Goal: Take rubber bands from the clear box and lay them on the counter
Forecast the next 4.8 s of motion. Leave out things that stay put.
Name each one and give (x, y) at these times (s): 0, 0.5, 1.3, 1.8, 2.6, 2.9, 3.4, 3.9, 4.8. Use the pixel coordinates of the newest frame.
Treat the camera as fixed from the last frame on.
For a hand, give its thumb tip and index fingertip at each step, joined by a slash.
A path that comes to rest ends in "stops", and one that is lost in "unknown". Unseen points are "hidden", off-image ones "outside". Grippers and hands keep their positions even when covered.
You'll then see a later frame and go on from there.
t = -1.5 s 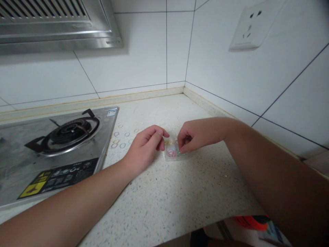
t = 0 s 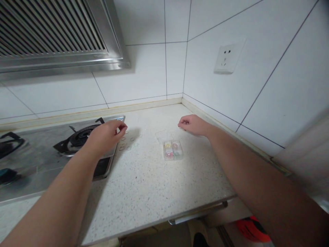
pale yellow rubber band: hidden hidden hidden (159, 140) (164, 141) (165, 139) (164, 138) stops
left hand: (126, 129)/(125, 129) (125, 133)/(126, 132) (128, 134)/(125, 136) (158, 136)/(156, 141) (163, 138)/(163, 141) (165, 139)/(164, 141) (166, 139)/(163, 142) (165, 139)/(164, 141) (165, 138)/(165, 140)
right hand: (179, 125)/(181, 128) (179, 127)/(180, 129) (178, 127)/(180, 129) (178, 128)/(179, 130) (165, 142)/(168, 140) (165, 140)/(168, 139) (166, 140)/(169, 138) (167, 138)/(168, 137) (168, 138)/(169, 137)

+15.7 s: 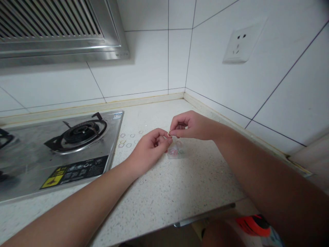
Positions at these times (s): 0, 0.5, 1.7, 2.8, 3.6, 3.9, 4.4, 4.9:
pale yellow rubber band: (170, 135) (166, 135) (170, 133) (180, 125) (172, 139) (171, 142) hidden hidden
left hand: (174, 138)/(171, 141) (165, 128)/(165, 142) (169, 131)/(166, 137) (170, 137)/(170, 143) (155, 131)/(155, 136) (156, 133)/(156, 138) (134, 119)/(136, 121) (121, 119)/(120, 121)
right hand: (170, 135)/(172, 135) (171, 137)/(172, 134) (172, 135)/(174, 134) (174, 128)/(177, 126) (173, 136)/(174, 137) (173, 140)/(173, 140) (182, 121)/(182, 124) (183, 121)/(183, 124)

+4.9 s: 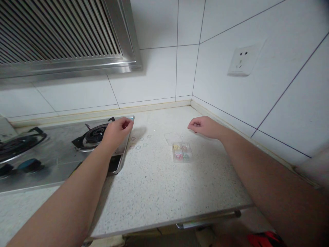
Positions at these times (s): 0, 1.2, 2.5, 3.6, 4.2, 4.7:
left hand: (133, 123)/(132, 126) (134, 136)/(131, 138) (172, 134)/(171, 140) (174, 135)/(171, 139) (175, 137)/(173, 141) (175, 136)/(174, 140)
right hand: (189, 128)/(189, 130) (188, 130)/(190, 133) (175, 140)/(177, 139) (176, 138)/(179, 137) stops

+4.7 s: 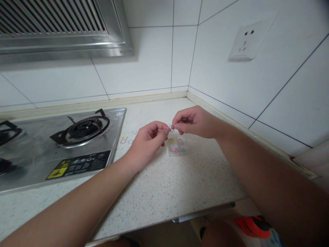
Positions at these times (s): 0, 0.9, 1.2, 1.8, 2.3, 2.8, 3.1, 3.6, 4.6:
left hand: (171, 128)/(170, 133) (176, 132)/(170, 134) (172, 129)/(167, 132) (170, 127)/(167, 130) (169, 127)/(167, 131) (168, 125)/(166, 131) (169, 126)/(166, 133) stops
right hand: (174, 128)/(173, 130) (173, 131)/(178, 129) (171, 127)/(178, 125) (169, 132)/(173, 131) (168, 132)/(168, 121) (170, 130)/(167, 123) (171, 130)/(166, 124) (171, 126)/(174, 127) (172, 126)/(175, 128)

